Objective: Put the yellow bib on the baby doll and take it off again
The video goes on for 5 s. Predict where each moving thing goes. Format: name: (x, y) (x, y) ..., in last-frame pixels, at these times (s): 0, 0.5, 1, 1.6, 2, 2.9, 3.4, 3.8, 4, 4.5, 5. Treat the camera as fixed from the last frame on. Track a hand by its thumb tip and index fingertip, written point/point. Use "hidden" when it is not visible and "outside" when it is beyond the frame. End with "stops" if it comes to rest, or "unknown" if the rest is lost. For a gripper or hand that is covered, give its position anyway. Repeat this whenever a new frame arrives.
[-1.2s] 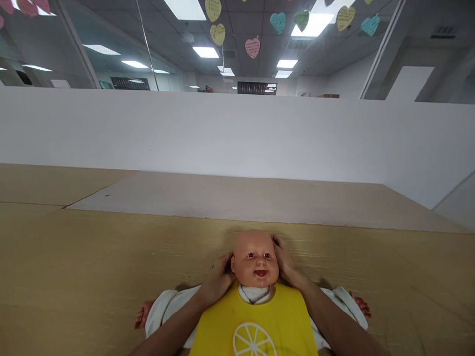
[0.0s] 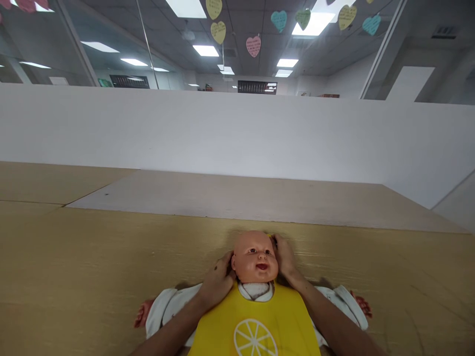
yellow bib with orange pocket: (255, 327) (254, 327) (251, 324) (256, 324) (259, 322) (416, 351) outside (390, 293) (381, 290) (400, 291) (397, 291)
baby doll in white pajamas: (255, 291) (251, 330) stops
left hand: (233, 268)/(240, 257) (228, 273)/(236, 265) (231, 261)/(232, 251) (242, 262)/(241, 248) (253, 260)/(260, 241) (218, 242)/(217, 236) unknown
right hand: (271, 240)/(269, 246) (271, 236)/(270, 243) (275, 227)/(272, 235) (256, 252)/(257, 258) (261, 257)/(263, 258) unknown

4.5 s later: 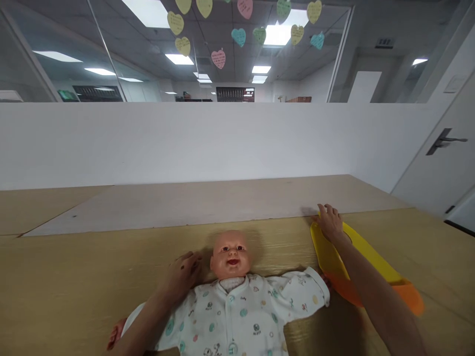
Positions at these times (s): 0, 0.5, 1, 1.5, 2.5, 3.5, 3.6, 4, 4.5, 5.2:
yellow bib with orange pocket: (364, 265) (362, 266) (353, 265) (360, 265) (353, 265) stops
baby doll in white pajamas: (233, 325) (233, 325) (233, 325) (233, 325) (237, 318) (232, 275) (231, 271) (230, 256) (230, 246) (229, 244)
left hand: (198, 262)/(202, 261) (199, 263)/(203, 263) (199, 264)/(203, 264) (198, 265)/(203, 264) (194, 314)/(198, 282) (201, 253)/(199, 241) (201, 249)/(199, 238) (199, 236)/(197, 230) (192, 228)/(195, 221) (198, 239)/(203, 229)
right hand: (314, 215)/(319, 206) (329, 223)/(328, 217) (319, 212)/(318, 213) (307, 215)/(303, 216) unknown

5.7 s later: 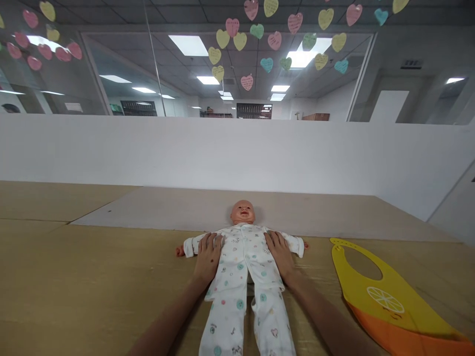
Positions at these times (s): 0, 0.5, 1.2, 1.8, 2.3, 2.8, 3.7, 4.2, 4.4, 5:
left hand: (217, 250)/(223, 237) (215, 250)/(219, 249) (214, 254)/(218, 254) (213, 252)/(219, 248) (214, 251)/(221, 247) unknown
right hand: (274, 247)/(265, 234) (272, 247)/(268, 242) (274, 251)/(269, 248) (274, 251)/(268, 249) (273, 251)/(267, 248) (272, 251)/(266, 249) (273, 247)/(274, 244) (275, 245)/(277, 244) stops

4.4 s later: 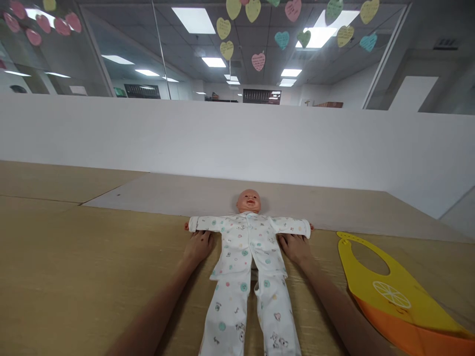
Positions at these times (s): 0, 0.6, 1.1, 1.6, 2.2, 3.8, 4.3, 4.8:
left hand: (210, 236)/(210, 235) (211, 237)/(214, 234) (209, 238)/(214, 235) (213, 236)/(216, 237) (188, 226)/(190, 223) stops
right hand: (281, 236)/(281, 236) (282, 237)/(282, 237) (283, 237)/(282, 236) (283, 238)/(281, 238) (306, 229)/(304, 224) (311, 230)/(309, 226) (354, 236)/(349, 235) (345, 235)/(347, 236)

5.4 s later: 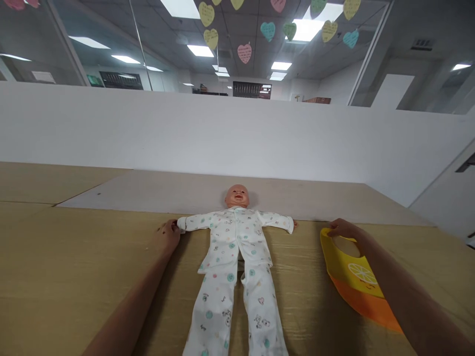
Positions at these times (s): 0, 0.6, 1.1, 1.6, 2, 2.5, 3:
yellow bib with orange pocket: (361, 275) (360, 276) (377, 287) (357, 325) hidden (229, 217) (234, 219)
right hand: (332, 234)/(338, 235) (330, 233)/(334, 233) (342, 236)/(344, 237) (381, 233)/(381, 227) (274, 157)/(275, 159) (235, 165)/(236, 167) (233, 181)/(235, 180)

